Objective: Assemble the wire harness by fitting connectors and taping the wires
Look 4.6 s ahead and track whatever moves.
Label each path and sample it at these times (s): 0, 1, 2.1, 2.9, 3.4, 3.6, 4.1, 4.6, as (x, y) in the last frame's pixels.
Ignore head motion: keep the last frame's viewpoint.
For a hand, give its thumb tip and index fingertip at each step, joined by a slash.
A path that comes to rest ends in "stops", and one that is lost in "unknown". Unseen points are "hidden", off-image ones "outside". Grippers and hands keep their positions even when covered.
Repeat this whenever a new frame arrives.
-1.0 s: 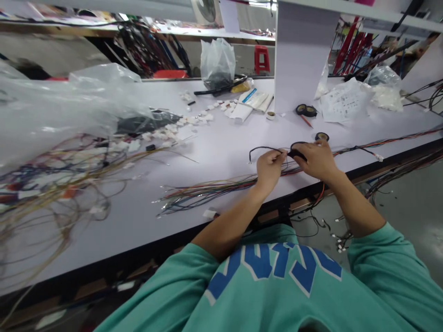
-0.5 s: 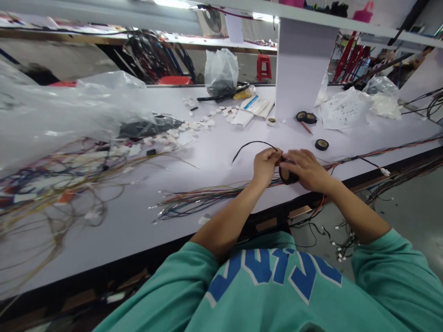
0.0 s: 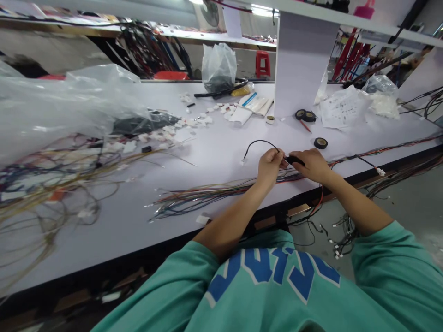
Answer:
large black tape roll: (296, 161) (296, 160) (297, 142) stops
multicolored wire harness: (282, 175) (276, 174) (283, 173) (272, 175) (262, 179) (254, 179) (266, 170) (270, 172)
left hand: (283, 152)/(285, 154) (279, 151)/(280, 157) (281, 158)/(279, 155) (222, 145)/(226, 154) unknown
right hand: (294, 163)/(290, 155) (288, 164)/(286, 168) (282, 157)/(279, 160) (286, 160)/(281, 162) (265, 184)/(260, 168) (256, 179)/(257, 176) (250, 170)/(243, 163) (305, 167)/(304, 159)

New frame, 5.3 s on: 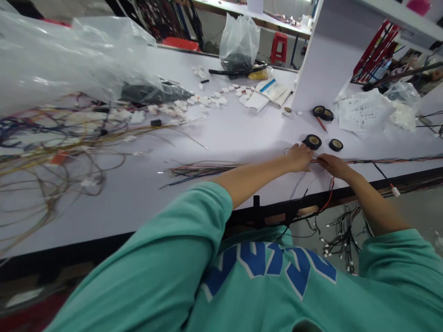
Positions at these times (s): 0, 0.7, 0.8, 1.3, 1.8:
multicolored wire harness: (294, 164) (282, 161) (279, 160) (271, 150) (274, 141)
left hand: (308, 168)/(310, 155) (234, 159)/(229, 164) (217, 156)/(210, 163) (168, 153)/(162, 133) (217, 232)/(211, 236)
right hand: (319, 163)/(315, 162) (285, 164)/(284, 164) (282, 163)/(281, 164) (273, 151)/(272, 155) (270, 142)/(269, 145)

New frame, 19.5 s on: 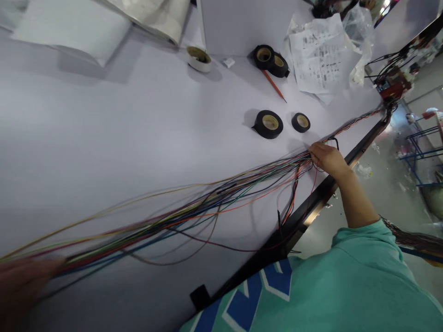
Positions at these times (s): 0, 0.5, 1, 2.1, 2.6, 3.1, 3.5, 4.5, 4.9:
multicolored wire harness: (232, 188) (236, 185) (227, 188) (247, 183) (244, 183) (242, 178) (242, 179) (234, 271) (234, 271)
few thin loose wires: hidden hidden hidden (337, 123) (285, 174) (355, 124) (370, 113) hidden hidden
right hand: (310, 153)/(306, 155) (313, 147)/(311, 147) (298, 149)/(298, 149) (352, 129)/(359, 135) (324, 186)/(310, 179) outside/(397, 121) (391, 80)/(363, 89) (125, 320)/outside (141, 307)/outside

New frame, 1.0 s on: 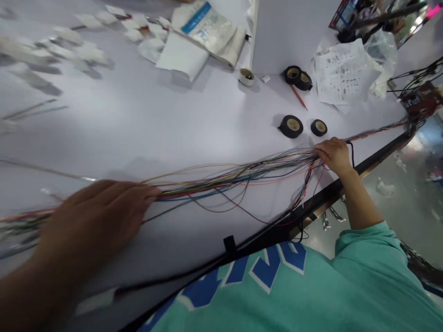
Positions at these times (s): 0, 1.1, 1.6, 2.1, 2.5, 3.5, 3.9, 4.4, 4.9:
multicolored wire harness: (253, 172) (270, 168) (268, 167) (267, 163) (267, 164) (263, 207) stops
few thin loose wires: hidden (352, 130) (300, 164) (367, 130) (372, 115) (167, 238) (161, 239) (200, 168) (190, 213)
left hand: (146, 202)/(166, 191) (152, 188)/(158, 189) (151, 180)/(158, 182) (159, 176)/(168, 177) (109, 194)/(122, 187) (115, 269)/(135, 231) (94, 293)/(141, 231) (136, 239)/(142, 224) (149, 234)/(158, 242)
right hand: (313, 149)/(313, 151) (367, 136)/(372, 141) (333, 177)/(322, 172) outside/(410, 129) (385, 91)/(366, 98) (199, 222)/(182, 232) (205, 221)/(180, 235) (197, 175)/(195, 170) (187, 199)/(187, 201)

